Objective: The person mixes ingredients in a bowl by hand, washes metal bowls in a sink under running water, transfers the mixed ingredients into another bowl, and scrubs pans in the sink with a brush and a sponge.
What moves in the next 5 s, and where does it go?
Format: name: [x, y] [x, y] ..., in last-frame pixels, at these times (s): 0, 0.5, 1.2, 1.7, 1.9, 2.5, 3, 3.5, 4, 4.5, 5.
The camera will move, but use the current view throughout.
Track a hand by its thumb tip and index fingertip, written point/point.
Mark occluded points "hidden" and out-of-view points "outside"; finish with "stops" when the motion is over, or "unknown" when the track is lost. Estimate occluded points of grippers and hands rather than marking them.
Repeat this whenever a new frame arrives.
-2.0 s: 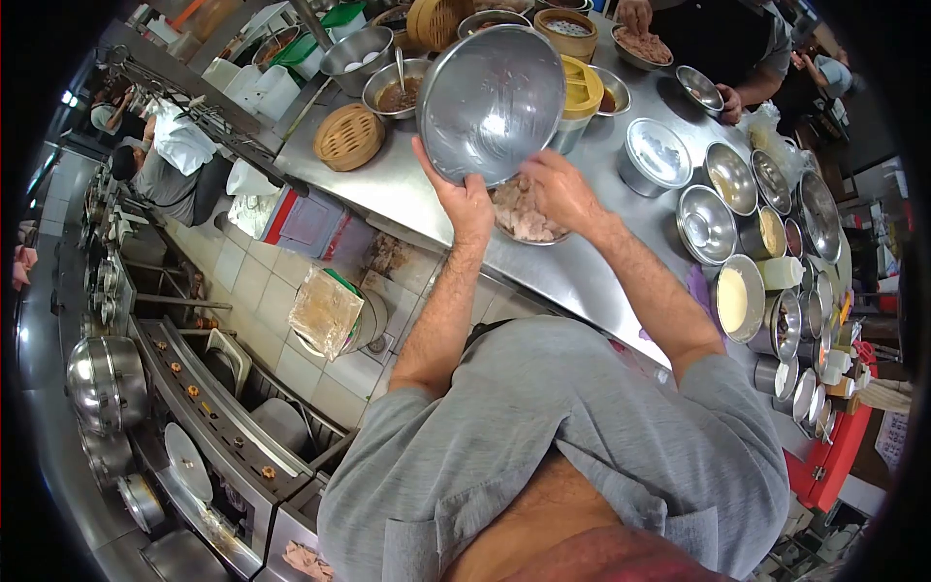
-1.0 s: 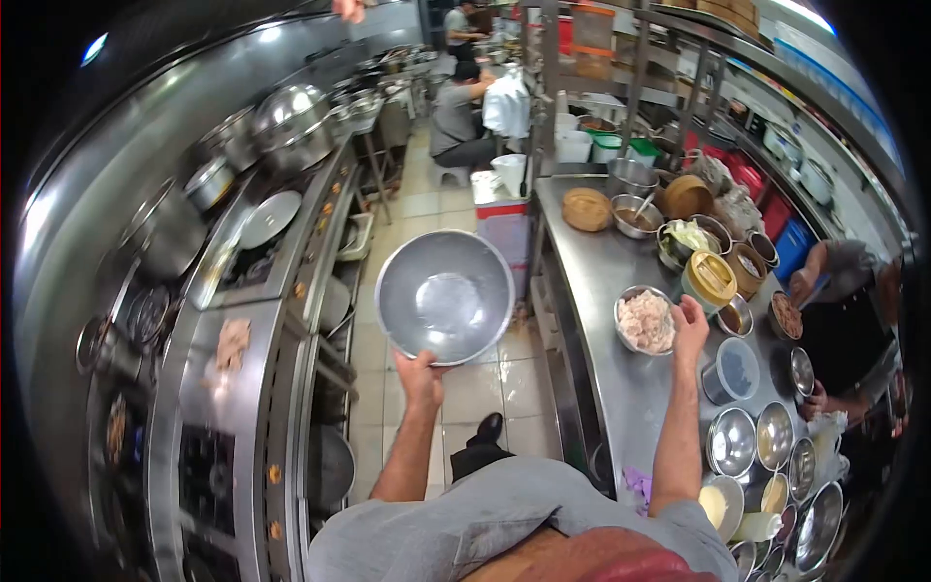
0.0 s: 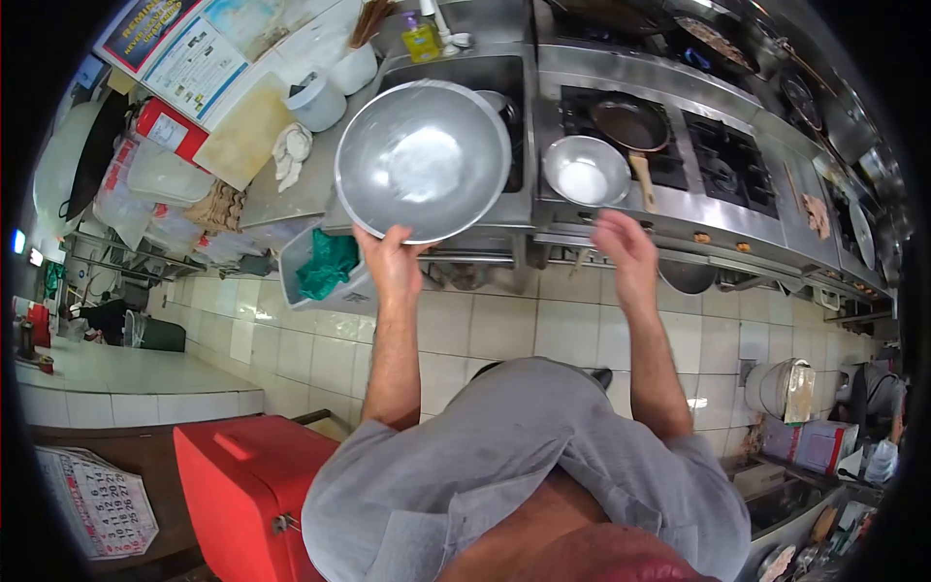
large steel mixing bowl: [423, 162] [407, 126] [467, 90] stops
left hand: [409, 228]/[373, 199] [387, 153]/[375, 148] [442, 102]/[433, 94] [466, 56]/[464, 49] [467, 70]/[468, 77] [467, 67]/[470, 74] [453, 70]/[455, 68] [432, 103]/[435, 107] [433, 123]/[425, 93] [457, 164]/[472, 135] [592, 324]/[619, 316]
right hand: [602, 232]/[603, 213] [417, 60]/[422, 57] [461, 31]/[467, 41] [453, 50]/[459, 52] [461, 62]/[445, 60] [461, 87]/[462, 89] [457, 74]/[455, 74] [455, 41]/[465, 34] [441, 88]/[426, 105] [419, 144]/[438, 148] [519, 469]/[527, 474]

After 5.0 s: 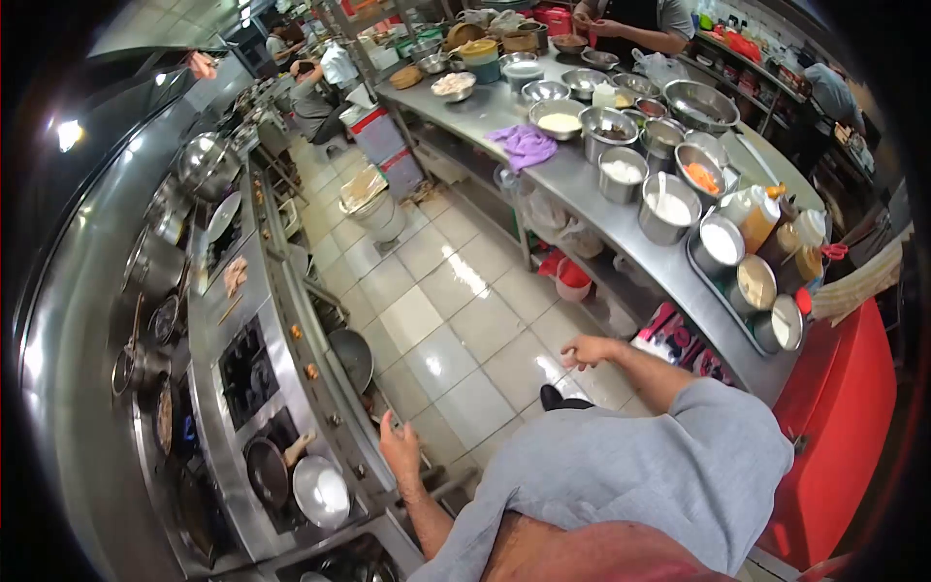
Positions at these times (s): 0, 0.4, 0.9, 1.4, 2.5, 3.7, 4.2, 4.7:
left hand: [409, 428]/[389, 413] [410, 371]/[385, 350] [361, 308]/[349, 310] [333, 339]/[323, 349] [520, 555]/[525, 569] [394, 565]/[399, 560] outside outside
right hand: [563, 371]/[565, 358] [600, 301]/[602, 293] [521, 243]/[523, 239] [409, 235]/[408, 235] outside outside outside [401, 579]/[397, 575]

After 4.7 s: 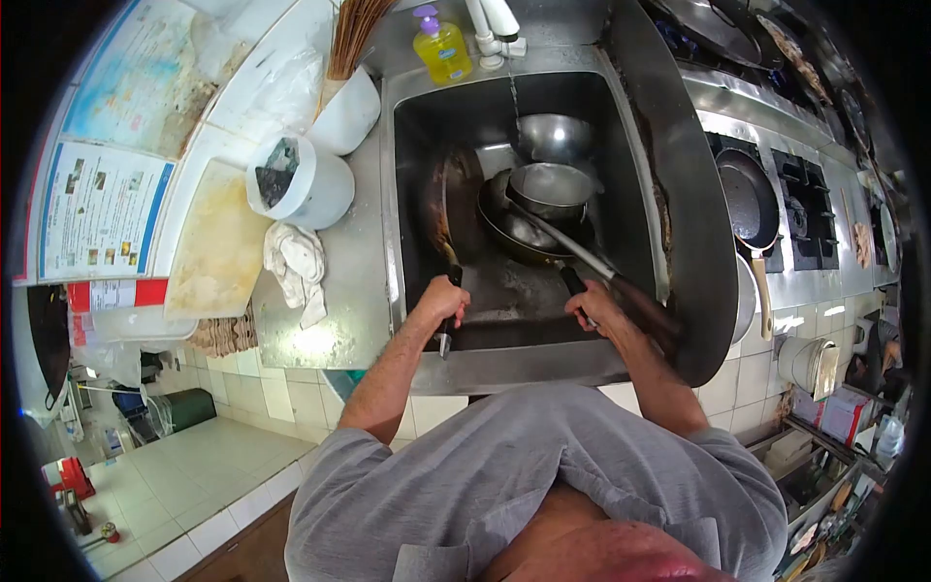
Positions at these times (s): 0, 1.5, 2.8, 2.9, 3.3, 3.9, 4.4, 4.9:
large steel mixing bowl: [554, 138] [554, 138] [554, 138] [554, 138] [554, 138] [549, 135] [579, 194] [505, 309]
stained frying pan with black handle: [455, 204] [481, 162] [478, 177] [478, 177] [479, 171] [482, 175] [454, 155] [499, 177]
dark wok pan with black handle: [532, 221] [471, 244] stops
bamboo wok brush: [351, 41] [351, 41] [480, 81] [533, 102] [502, 184] [496, 185] [496, 185] [524, 208]
left hand: [469, 300]/[463, 307] [465, 222]/[452, 207] [496, 58]/[481, 61] [531, 83]/[526, 91] [473, 279]/[452, 259] [493, 266]/[489, 262] [466, 288]/[452, 278] [504, 293]/[493, 283]
right hand: [567, 306]/[571, 299] [500, 45]/[522, 44] [500, 164]/[534, 110] [536, 177]/[559, 137] [535, 200]/[531, 169] [548, 134]/[551, 112] [568, 241]/[564, 227] [570, 246]/[585, 199]

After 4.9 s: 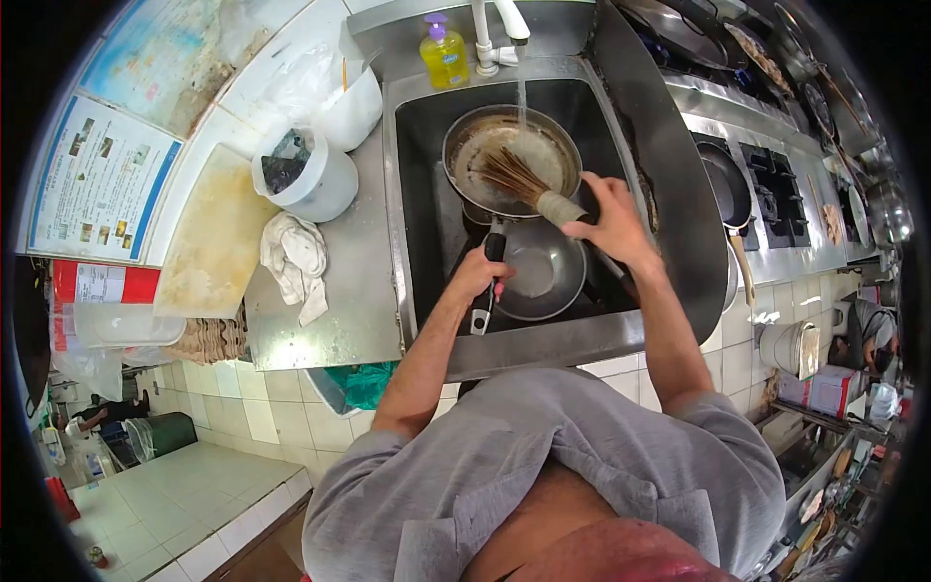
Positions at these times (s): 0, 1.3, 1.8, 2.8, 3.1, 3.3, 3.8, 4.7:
stained frying pan with black handle: [511, 162] [527, 173] [527, 174] [523, 169] [522, 167] stops
bamboo wok brush: [532, 189] [540, 210] [547, 206] [540, 196] [538, 158] [546, 197] [495, 168] [535, 154]
left hand: [514, 272]/[503, 263] [514, 269]/[510, 261] [516, 266]/[510, 262] [514, 260]/[500, 252] [511, 257]/[497, 247] stops
right hand: [577, 220]/[588, 177] [563, 225]/[555, 203] [585, 215]/[568, 194] [561, 206]/[563, 206] [555, 175]/[556, 162] [576, 202]/[574, 193] [499, 174]/[506, 165] [552, 175]/[550, 163]

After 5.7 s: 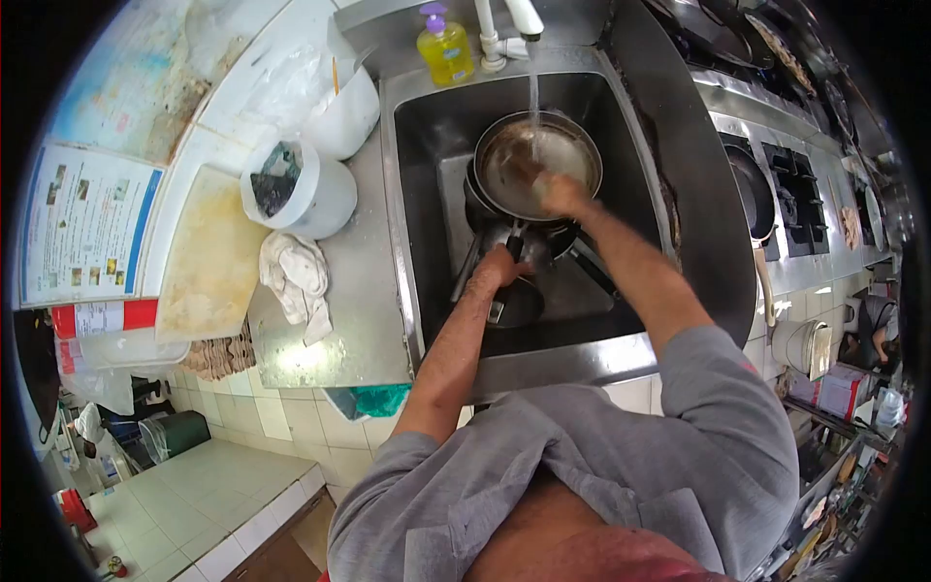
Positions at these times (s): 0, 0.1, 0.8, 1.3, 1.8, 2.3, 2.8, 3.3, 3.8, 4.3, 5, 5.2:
stained frying pan with black handle: [537, 166] [535, 165] [554, 163] [548, 165] [545, 170] [520, 168] [507, 164] [522, 169] [524, 169] [527, 167] [538, 165] [538, 165]
bamboo wok brush: [532, 175] [522, 183] [585, 187] [557, 158] [549, 210] [540, 161] [509, 169] [519, 180] [567, 173] [498, 159] [571, 159] [551, 209]
left hand: [520, 252]/[500, 240] [515, 245]/[498, 243] [522, 231]/[500, 213] [561, 281]/[534, 248] [554, 267]/[533, 248] [532, 265]/[524, 264] [523, 277]/[518, 270] [523, 272]/[515, 264] [524, 269]/[517, 265] [531, 270]/[523, 265] [553, 83]/[557, 84] [559, 108]/[559, 110]
right hand: [548, 195]/[546, 186] [552, 199]/[546, 188] [604, 206]/[605, 198] [561, 188]/[563, 173] [576, 220]/[562, 193] [554, 185]/[555, 167] [513, 206]/[522, 181] [550, 208]/[540, 182] [602, 199]/[586, 179] [487, 159]/[501, 154] [590, 189]/[588, 180] [574, 220]/[566, 213]

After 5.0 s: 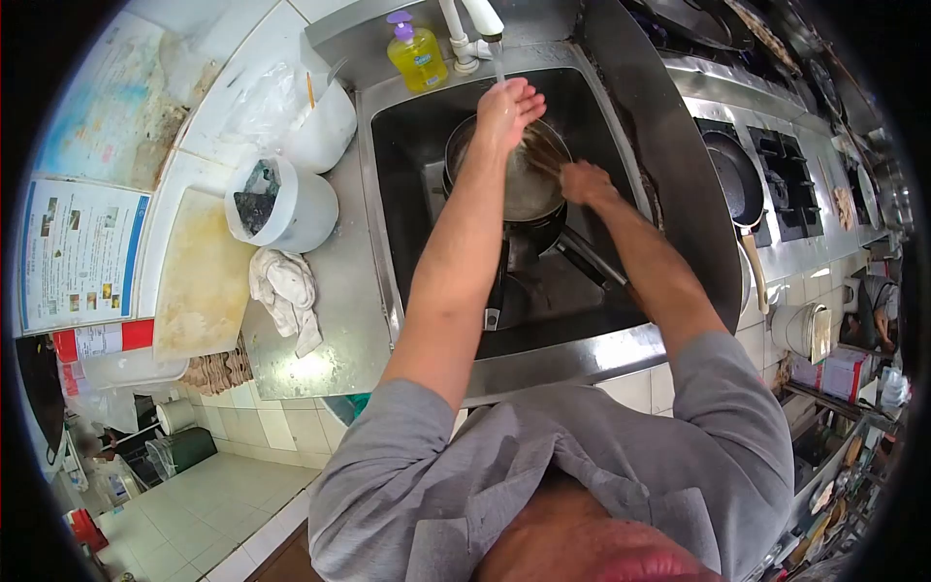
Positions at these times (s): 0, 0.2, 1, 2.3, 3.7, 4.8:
bamboo wok brush: [548, 157] [530, 209] [543, 160] [527, 156] [554, 199] [527, 206]
left hand: [522, 82]/[526, 82] [530, 106]/[530, 109] [500, 293]/[482, 274] [493, 287]/[478, 271] [482, 285]/[470, 265] [480, 286]/[467, 272]
right hand: [570, 186]/[567, 176] [553, 218]/[546, 212] [562, 188]/[560, 176] [540, 169]/[544, 167] [574, 207]/[564, 192] [540, 206]/[536, 195]

